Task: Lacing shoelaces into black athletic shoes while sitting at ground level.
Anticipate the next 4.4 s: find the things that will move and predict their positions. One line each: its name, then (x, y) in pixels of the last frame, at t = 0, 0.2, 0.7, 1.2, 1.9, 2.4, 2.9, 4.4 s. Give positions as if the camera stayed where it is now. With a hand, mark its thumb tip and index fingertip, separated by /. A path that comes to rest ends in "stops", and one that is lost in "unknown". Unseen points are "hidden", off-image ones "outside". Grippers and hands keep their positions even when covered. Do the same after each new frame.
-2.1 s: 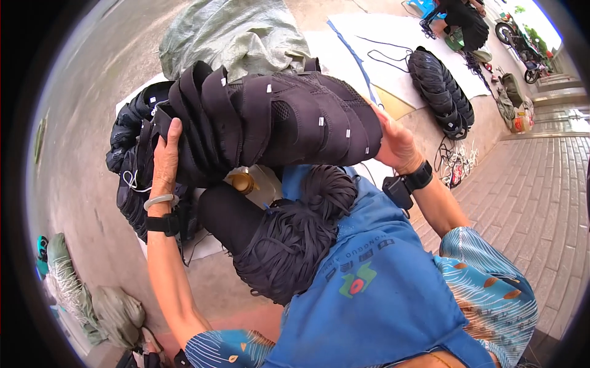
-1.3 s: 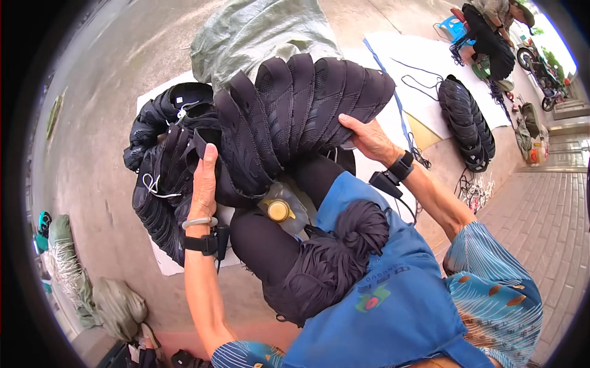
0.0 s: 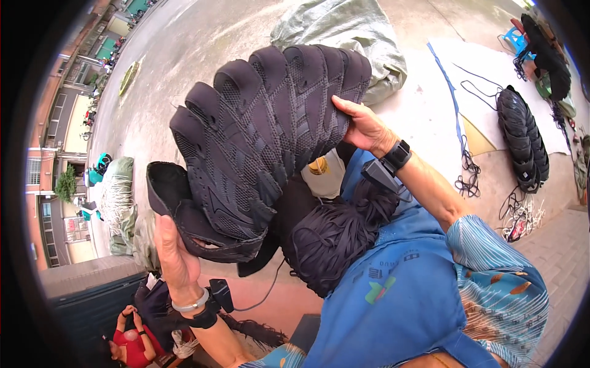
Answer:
stack of black shoe uppers: (258, 138) (277, 140) (279, 159) (311, 154) (317, 149) (282, 172) (280, 172) (279, 161)
left hand: (152, 216)/(169, 202) (187, 216)/(203, 202) (210, 189)/(232, 179) (221, 234)/(227, 216) (280, 273)/(278, 268) (211, 255)/(216, 250) (194, 224)/(198, 223) (286, 226)/(269, 195)
right hand: (335, 96)/(316, 99) (351, 99)/(332, 100) (337, 109)/(325, 115) (346, 108)/(335, 115) (354, 117)/(358, 127) (353, 183)/(350, 160) (346, 261)/(351, 239) (299, 162)/(297, 170)

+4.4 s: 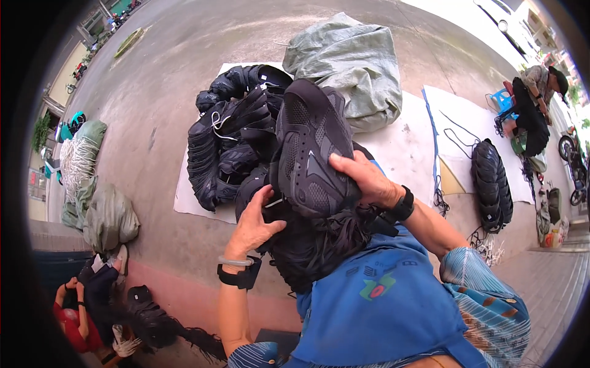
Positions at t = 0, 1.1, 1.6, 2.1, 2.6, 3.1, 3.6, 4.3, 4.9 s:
stack of black shoe uppers: (312, 149) (311, 127) (311, 125) (298, 128) (296, 128) (291, 126) (293, 123) (281, 151) (266, 150)
left hand: (283, 223)/(270, 187) (306, 200)/(287, 192) (302, 197)/(285, 165) (284, 187)/(263, 174) (284, 183)/(264, 175) (283, 177)/(267, 175) (290, 183)/(271, 166) (289, 272)/(276, 248) (280, 241)/(237, 204)
right hand: (331, 156)/(318, 166) (325, 128)/(326, 136) (313, 136)/(322, 141) (319, 139)/(319, 151) (309, 128)/(301, 146) (298, 129)/(296, 140) (295, 125)/(294, 133) (306, 150)/(282, 149) (279, 145)/(261, 162)

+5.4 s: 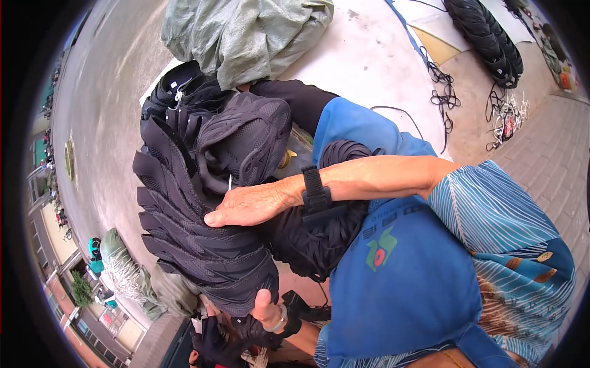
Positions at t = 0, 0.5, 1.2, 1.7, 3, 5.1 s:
stack of black shoe uppers: (207, 216) (209, 210) (204, 216) (210, 217) (200, 223) (251, 184)
left hand: (271, 288)/(235, 267) (267, 283)/(235, 260) (270, 289)/(244, 262) (267, 283)/(245, 254) (233, 283)/(217, 255) (297, 230)/(262, 204)
right hand: (205, 219)/(228, 228) (233, 189)/(242, 204) (193, 148)/(200, 142) (230, 160)/(251, 151) (219, 153)/(226, 158) (307, 176)/(306, 149)

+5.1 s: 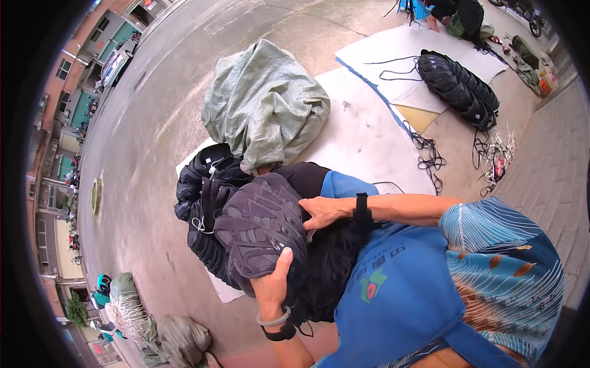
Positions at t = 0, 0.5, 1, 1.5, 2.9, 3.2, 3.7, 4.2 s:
stack of black shoe uppers: (261, 225) (259, 232) (262, 218) (265, 222) (278, 218) (276, 213) (274, 210) (270, 215)
left hand: (287, 250)/(266, 235) (292, 261)/(262, 245) (290, 244)/(264, 230) (302, 244)/(274, 232) (305, 249)/(269, 222) (295, 246)/(277, 223) (299, 244)/(290, 227) (278, 251)/(259, 241)
right hand: (304, 227)/(306, 210) (301, 230)/(298, 220) (302, 221)/(296, 211) (307, 223)/(301, 212) (316, 235)/(282, 204) (315, 222)/(303, 209) (309, 225)/(309, 215) (306, 246)/(275, 240)

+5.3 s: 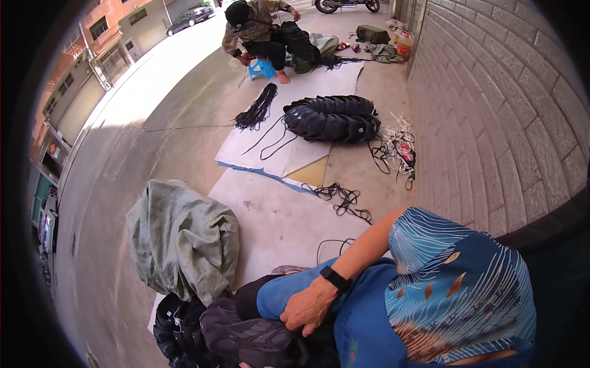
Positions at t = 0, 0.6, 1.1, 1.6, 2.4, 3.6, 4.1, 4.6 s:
bundle of black shoelaces: (318, 348) (318, 348) (324, 303) (324, 302) (329, 297) (329, 315) stops
black shoelace: hidden hidden hidden (316, 277) (334, 182) (291, 327) (270, 235) (231, 283)
left hand: outside (275, 352)/(252, 348) (336, 315)/(311, 303) (336, 316)/(306, 300) (343, 311)/(310, 294) outside outside/(248, 359) (241, 361)/(236, 366)
right hand: (314, 336)/(294, 330) (331, 321)/(316, 327) (328, 281)/(321, 278) (324, 277)/(321, 276) (338, 62)/(339, 68) (304, 328)/(303, 316) (267, 208)/(268, 201) (219, 283)/(222, 280)

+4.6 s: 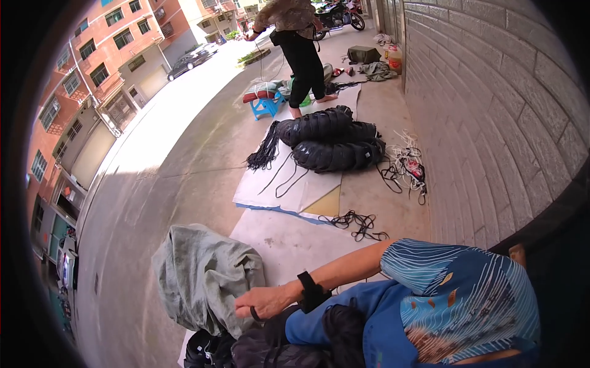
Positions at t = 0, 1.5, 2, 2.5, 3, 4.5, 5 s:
stack of black shoe uppers: (272, 352) (254, 345) (251, 352) (256, 347) (261, 353) (256, 353) (281, 355)
black shoelace: (255, 316) hidden hidden hidden (279, 367) hidden hidden
right hand: (242, 316)/(245, 314) outside/(279, 356) outside/(276, 358) outside/(279, 356) outside/(278, 353) outside outside

